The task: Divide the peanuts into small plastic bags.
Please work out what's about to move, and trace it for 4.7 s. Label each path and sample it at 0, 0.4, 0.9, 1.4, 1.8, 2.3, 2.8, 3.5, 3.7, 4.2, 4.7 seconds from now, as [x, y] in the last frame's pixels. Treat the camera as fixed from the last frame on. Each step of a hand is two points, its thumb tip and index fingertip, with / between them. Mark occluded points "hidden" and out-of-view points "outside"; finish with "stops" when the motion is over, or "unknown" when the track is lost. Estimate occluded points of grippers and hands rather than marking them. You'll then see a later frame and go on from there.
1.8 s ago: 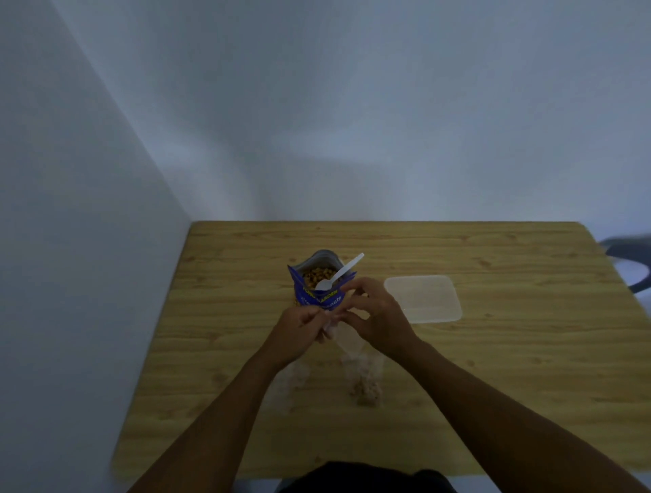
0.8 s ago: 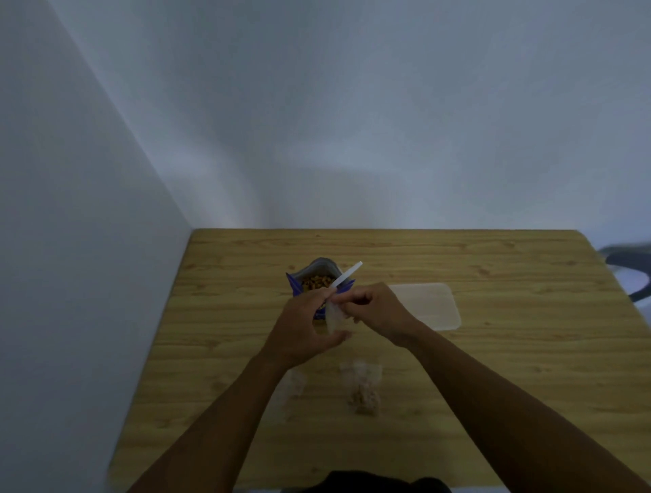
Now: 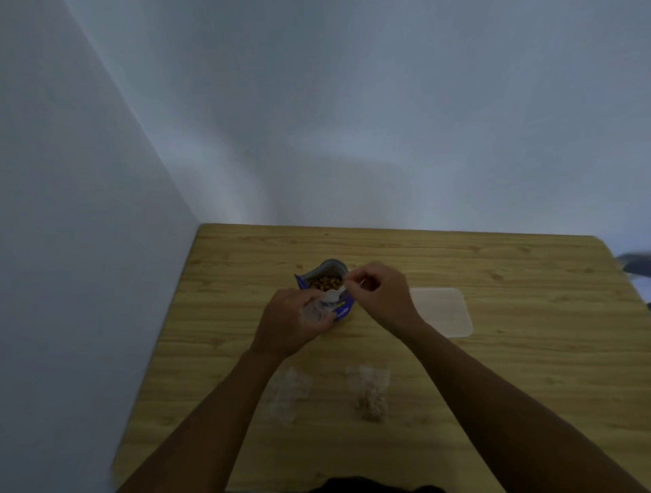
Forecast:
white plastic spoon: [342, 290] [342, 288] [345, 273] [335, 278] [334, 283] [332, 286] [341, 283] [359, 266] [356, 255] [335, 246] [355, 262]
small clear plastic bag: [316, 310] [295, 290] [293, 290] [291, 290] [293, 292] [294, 293] [291, 292] [298, 279] [309, 273] [317, 269] [296, 281]
left hand: [333, 313]/[326, 296] [309, 289]/[302, 282] [314, 291]/[294, 279] [300, 290]/[294, 280] [303, 293]/[299, 276] [305, 293]/[302, 277] [302, 293]/[298, 278] [306, 277]/[302, 267] [316, 273]/[312, 261] [330, 270]/[320, 270] [304, 280]/[299, 270]
right hand: [346, 283]/[347, 279] [336, 282]/[339, 271] [347, 270]/[343, 265] [343, 274]/[341, 269] [342, 276]/[338, 274] [337, 281]/[335, 279] [350, 278]/[350, 277] [377, 264]/[379, 268] [375, 249]/[375, 251] [339, 236]/[338, 234] [364, 250]/[362, 251]

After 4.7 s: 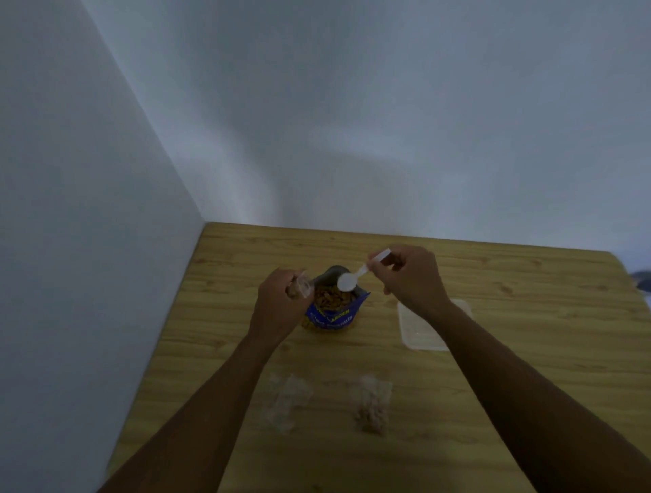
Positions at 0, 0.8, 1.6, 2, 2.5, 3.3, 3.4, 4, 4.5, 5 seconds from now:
white plastic spoon: [363, 270] [346, 296] [365, 288] [367, 265] [347, 262] [350, 296] [350, 298] [357, 295] stops
small clear plastic bag: [301, 287] [301, 297] [306, 291] [317, 285] [324, 281] [312, 308] [309, 314] [350, 323] [393, 346] [409, 381]
left hand: [310, 287]/[305, 276] [309, 296]/[308, 286] [315, 291]/[309, 284] [329, 291]/[321, 280] [339, 283]/[332, 280] [318, 293]/[315, 287] [309, 292]/[311, 288] [338, 297]/[347, 304] [390, 329]/[391, 339] [401, 363]/[407, 371]
right hand: [373, 259]/[371, 259] [351, 288]/[348, 289] [383, 283]/[380, 284] [388, 257]/[385, 259] [356, 252]/[354, 253] [359, 288]/[359, 284] [362, 285]/[370, 273] [371, 304]/[367, 307] [416, 334]/[414, 342] [423, 365]/[425, 374]

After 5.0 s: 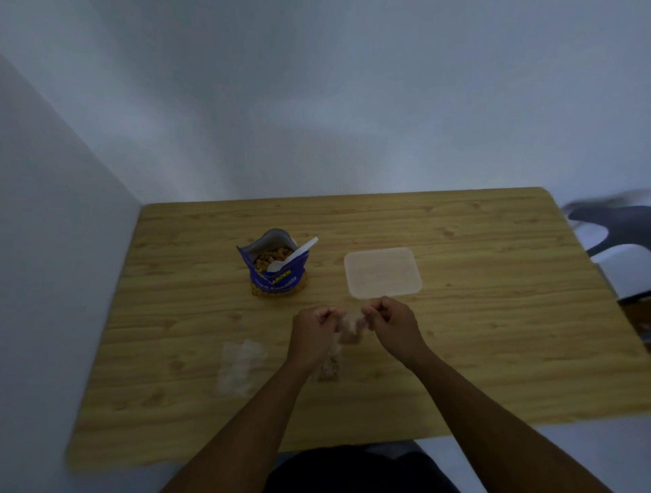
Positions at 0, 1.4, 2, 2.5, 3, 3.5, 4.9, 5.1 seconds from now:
white plastic spoon: [293, 255] [293, 255] [293, 255] [293, 255] [293, 255] [293, 255] [286, 243] [286, 251]
small clear plastic bag: [351, 326] [350, 353] stops
small clear plastic bag: [242, 366] [244, 362] [256, 354] [297, 310] [291, 282] [274, 277] [233, 254] [234, 254]
left hand: [342, 311]/[348, 318] [246, 364]/[242, 352] [255, 336]/[257, 341] [284, 281]/[289, 290] [288, 270]/[285, 282] [300, 281]/[295, 257] [250, 256]/[243, 241] [249, 260]/[242, 243]
right hand: [365, 311]/[366, 318] [261, 352]/[259, 343] [267, 338]/[268, 336] [295, 281]/[298, 278] [297, 274]/[299, 279] [295, 270]/[283, 264] [295, 229]/[289, 236] [295, 239]/[290, 244]

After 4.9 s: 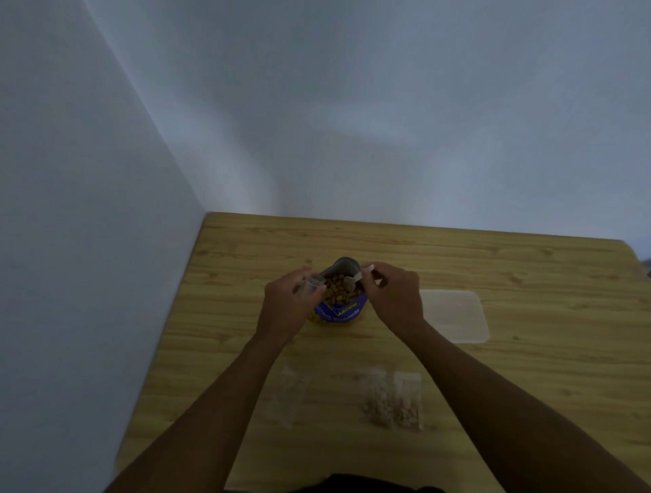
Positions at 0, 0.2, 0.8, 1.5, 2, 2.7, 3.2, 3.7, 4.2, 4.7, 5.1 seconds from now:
white plastic spoon: [358, 276] [356, 284] [351, 284] [378, 271] [353, 259] [361, 281] [349, 289] [358, 282] [378, 261] [358, 251] [365, 233]
small clear plastic bag: [310, 286] [311, 285] [307, 288] [314, 282] [328, 276] [303, 283] [305, 287] [300, 281] [316, 275] [331, 272] [320, 272]
left hand: [322, 287]/[316, 270] [321, 290]/[314, 271] [319, 291]/[315, 275] [329, 287]/[323, 270] [348, 283]/[340, 261] [317, 287]/[308, 267] [318, 292]/[309, 269] [314, 281]/[309, 263] [333, 276]/[323, 262] [353, 279]/[340, 262] [344, 276]/[329, 264]
right hand: [371, 264]/[363, 269] [368, 274]/[362, 277] [367, 275]/[360, 281] [406, 269]/[400, 273] [372, 245]/[367, 248] [374, 268]/[369, 271] [361, 277]/[355, 284] [381, 272]/[373, 279] [407, 255]/[402, 261] [379, 233]/[374, 240] [390, 220]/[384, 217]

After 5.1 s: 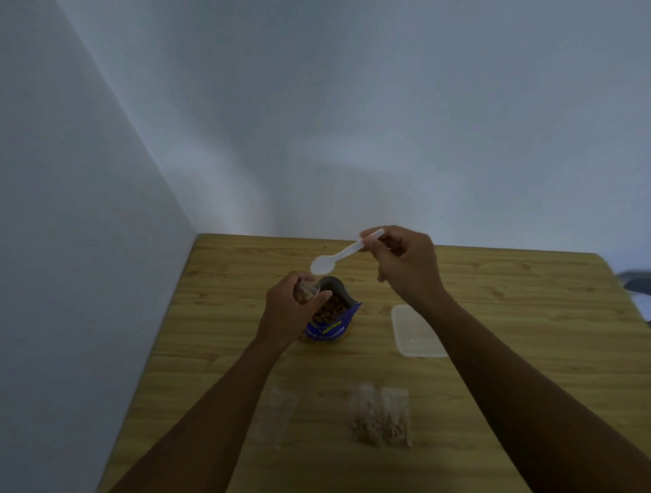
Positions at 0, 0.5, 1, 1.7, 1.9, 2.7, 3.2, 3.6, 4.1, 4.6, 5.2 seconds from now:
white plastic spoon: [347, 251] [346, 304] stops
small clear plastic bag: [306, 290] [305, 306] [337, 330] [356, 404] [353, 408] stops
small clear plastic bag: [274, 416] [274, 416] [274, 416] [274, 416] [274, 416] [285, 416] [296, 406] [345, 377] [346, 336] [344, 332] [328, 316]
left hand: [328, 293]/[314, 282] [330, 321]/[310, 296] [367, 352]/[345, 319] [348, 391]/[350, 394] [343, 396]/[344, 397] [278, 411]/[275, 408] [286, 385]/[292, 399] [322, 349]/[327, 368] [342, 330]/[329, 352] [357, 343]/[350, 312] [340, 322]/[333, 304]
right hand: [369, 238]/[364, 236] [367, 287]/[380, 275] [356, 337]/[353, 335] [367, 389]/[366, 387] [365, 396]/[368, 381] [294, 410]/[292, 396] [308, 388]/[305, 386] [337, 348]/[332, 347] [350, 327]/[349, 339] [354, 328]/[348, 319] [351, 296]/[346, 292]

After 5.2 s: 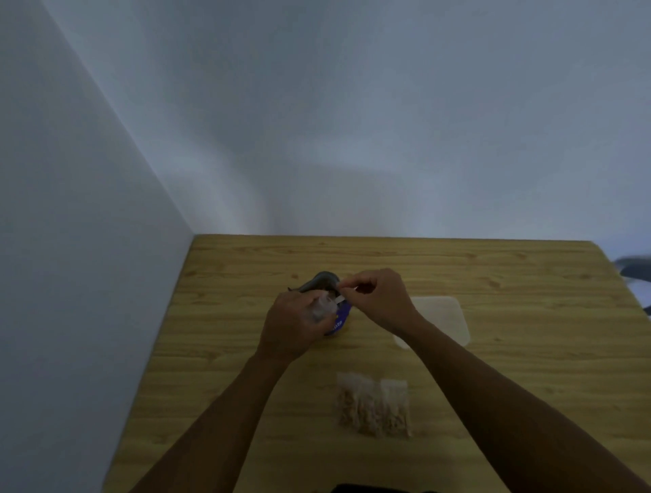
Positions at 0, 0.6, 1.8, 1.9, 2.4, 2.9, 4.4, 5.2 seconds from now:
white plastic spoon: [340, 299] [325, 295] [329, 299] [327, 299] [324, 299] [332, 298] [342, 291] [329, 301]
small clear plastic bag: [321, 308] [288, 301] [285, 305] [286, 305] [283, 305] [277, 301] [281, 292] [281, 303]
left hand: [334, 314]/[327, 296] [303, 305]/[293, 282] [297, 311]/[293, 291] [298, 311]/[294, 289] [295, 308]/[290, 289] [290, 305]/[288, 291] [293, 293]/[287, 278] [291, 304]/[288, 289]
right hand: [343, 289]/[339, 285] [326, 280]/[326, 282] [333, 286]/[330, 294] [331, 288]/[328, 297] [328, 286]/[326, 299] [350, 287]/[345, 296] [351, 275]/[348, 279] [334, 285]/[331, 295]

